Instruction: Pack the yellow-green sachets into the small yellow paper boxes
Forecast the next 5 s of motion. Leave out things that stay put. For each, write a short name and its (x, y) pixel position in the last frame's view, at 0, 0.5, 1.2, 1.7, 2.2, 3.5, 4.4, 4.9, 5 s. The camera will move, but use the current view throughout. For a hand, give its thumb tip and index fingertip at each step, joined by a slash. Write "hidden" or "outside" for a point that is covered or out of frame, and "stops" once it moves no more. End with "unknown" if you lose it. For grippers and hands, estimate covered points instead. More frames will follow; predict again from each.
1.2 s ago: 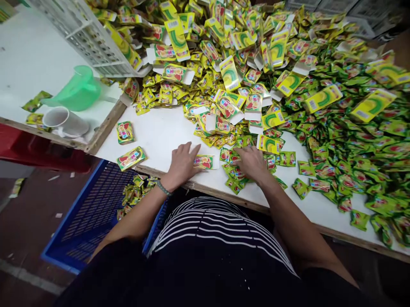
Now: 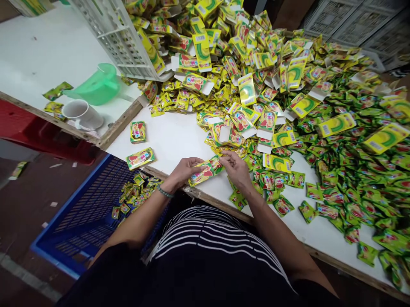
small yellow paper box: (202, 173) (197, 168) (208, 174) (208, 176) (218, 175) (210, 183) stops
green sachet: (217, 165) (210, 157) (221, 168) (218, 168) hidden hidden hidden hidden hidden
yellow sachet: hidden (228, 149) (226, 164) (227, 163) (224, 164) (217, 169) (217, 172) (214, 173) (212, 175)
left hand: (210, 168)/(206, 165) (206, 163)/(200, 158) (219, 175)/(216, 165) (218, 170)/(215, 162) (228, 178)/(227, 168) (221, 180)/(217, 176) (219, 186)/(217, 179) stops
right hand: (220, 160)/(219, 155) (229, 147)/(227, 146) (226, 157)/(223, 157) (226, 163)/(227, 158) (226, 161)/(225, 158) (217, 169)/(215, 166) (218, 170)/(219, 167) (219, 172)/(216, 173) (219, 173)/(213, 175)

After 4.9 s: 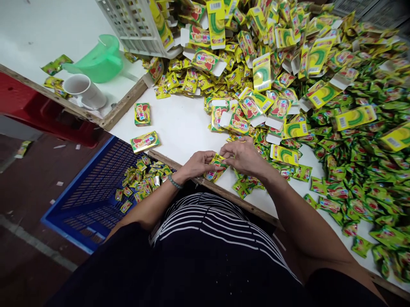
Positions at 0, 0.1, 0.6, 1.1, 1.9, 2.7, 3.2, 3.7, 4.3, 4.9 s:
small yellow paper box: (214, 171) (214, 172) (213, 170) (213, 171) (214, 171) (208, 162) (162, 137) stops
small yellow paper box: (238, 124) (238, 124) (238, 124) (238, 124) (238, 124) (238, 124) (224, 134) (209, 156) (219, 165) (219, 168)
yellow sachet: hidden hidden hidden hidden hidden hidden hidden (240, 133) (240, 148) (232, 156)
left hand: (224, 172)/(221, 165) (224, 170)/(220, 164) (216, 164)/(210, 151) (217, 165)/(214, 158) (216, 166)/(214, 152) (205, 150)/(205, 150) (215, 140)/(207, 138) (217, 153)/(208, 141) (229, 161)/(222, 151) (233, 161)/(227, 157)
right hand: (224, 160)/(220, 161) (223, 161)/(217, 163) (225, 160)/(225, 158) (222, 162)/(221, 156) (219, 159)/(214, 160) (220, 156)/(218, 149) (217, 143)/(225, 127) (243, 134)/(237, 137) (246, 144)/(240, 146) (241, 150)/(236, 147)

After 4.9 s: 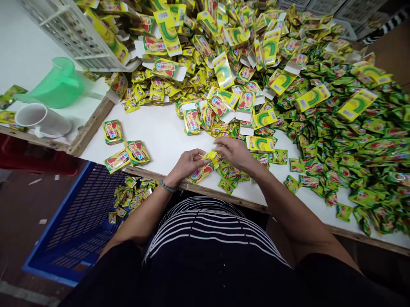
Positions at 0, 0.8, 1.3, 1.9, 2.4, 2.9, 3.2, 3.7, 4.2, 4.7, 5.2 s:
yellow sachet: (212, 157) (216, 157) (211, 157) (204, 159) hidden hidden hidden hidden hidden hidden hidden
green sachet: hidden hidden (221, 155) (210, 155) (203, 159) hidden hidden hidden hidden hidden hidden
left hand: (213, 162)/(208, 158) (217, 163)/(211, 160) (214, 165)/(211, 161) (212, 166)/(209, 161) (205, 167)/(205, 163) (196, 166)/(187, 153) (196, 168)/(192, 162) (199, 170)/(190, 159) (200, 172)/(191, 160) (200, 172)/(195, 157) (192, 160)/(190, 153)

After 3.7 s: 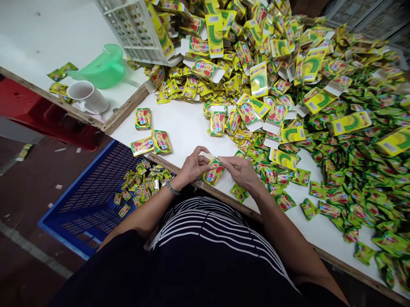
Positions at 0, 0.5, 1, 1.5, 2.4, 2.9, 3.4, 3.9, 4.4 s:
small yellow paper box: (213, 171) (214, 172) (214, 173) (211, 167) (174, 144) stops
yellow sachet: hidden hidden hidden hidden (241, 141) (239, 135) (234, 154) (235, 154) (231, 157)
green sachet: hidden hidden hidden hidden (261, 156) (263, 153) (248, 155) (243, 158) (235, 161)
left hand: (218, 169)/(209, 156) (218, 171)/(209, 157) (217, 170)/(214, 156) (212, 158)/(210, 151) (237, 155)/(232, 146) (237, 135)/(238, 132) (235, 159)/(232, 146) (240, 158)/(231, 151) (221, 122)/(206, 116)
right hand: (220, 161)/(216, 160) (217, 160)/(218, 161) (220, 166)/(214, 162) (223, 162)/(220, 156) (258, 154)/(260, 156) (261, 153)/(261, 151) (249, 153)/(247, 156) (241, 154)/(236, 152) (231, 161)/(231, 157)

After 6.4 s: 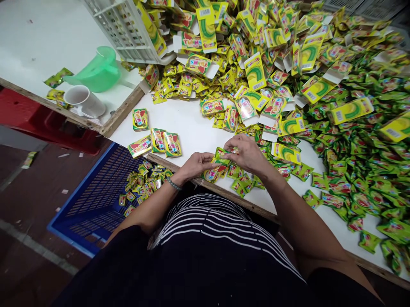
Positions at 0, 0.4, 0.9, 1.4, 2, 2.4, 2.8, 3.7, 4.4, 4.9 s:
small yellow paper box: (214, 172) (211, 173) (211, 172) (211, 173) (214, 170) (213, 171) (213, 171) (185, 146) stops
yellow sachet: hidden hidden hidden hidden hidden hidden hidden (222, 167) (232, 153) (262, 155)
green sachet: hidden hidden hidden hidden hidden hidden hidden (235, 152) (242, 151) (273, 156)
left hand: (222, 168)/(223, 163) (222, 167)/(221, 163) (222, 168)/(220, 163) (221, 166)/(219, 162) (217, 165)/(212, 159) (218, 165)/(208, 155) (217, 165)/(214, 153) (221, 166)/(216, 161) (240, 154)/(231, 152) (268, 158)/(256, 151)
right hand: (224, 154)/(224, 152) (223, 156)/(222, 155) (227, 157)/(225, 157) (215, 161)/(214, 159) (221, 160)/(220, 155) (217, 161)/(217, 158) (219, 160)/(214, 159) (229, 152)/(237, 153) (245, 151)/(249, 153) (272, 155)/(268, 156)

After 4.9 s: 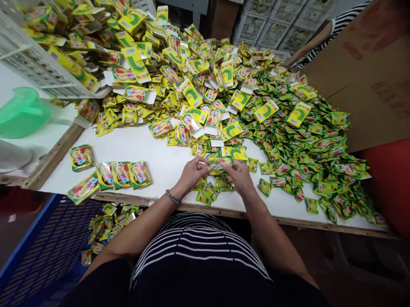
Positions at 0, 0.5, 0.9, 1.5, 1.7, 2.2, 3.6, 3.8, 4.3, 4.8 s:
small yellow paper box: (234, 153) (230, 154) (186, 171) (186, 187) (186, 190) (186, 194) stops
yellow sachet: (215, 165) (207, 174) (198, 184) (194, 172) (190, 172) hidden hidden hidden hidden hidden
green sachet: (223, 164) (213, 171) (203, 179) (198, 166) (193, 168) hidden hidden hidden hidden hidden
left hand: (216, 168)/(208, 164) (213, 161)/(211, 169) (190, 170)/(187, 164) (188, 183)/(188, 180) (190, 189)/(189, 181) (190, 189)/(186, 184) (183, 188)/(180, 175) (183, 188)/(181, 175) (183, 188)/(181, 175) (183, 188)/(184, 181)
right hand: (222, 163)/(222, 163) (230, 157)/(233, 158) (199, 180)/(199, 178) (191, 169)/(196, 169) (187, 171)/(192, 168) (186, 180)/(188, 183) (184, 181)/(184, 182) (186, 185)/(186, 176) (188, 186)/(191, 179) (188, 185)/(184, 182)

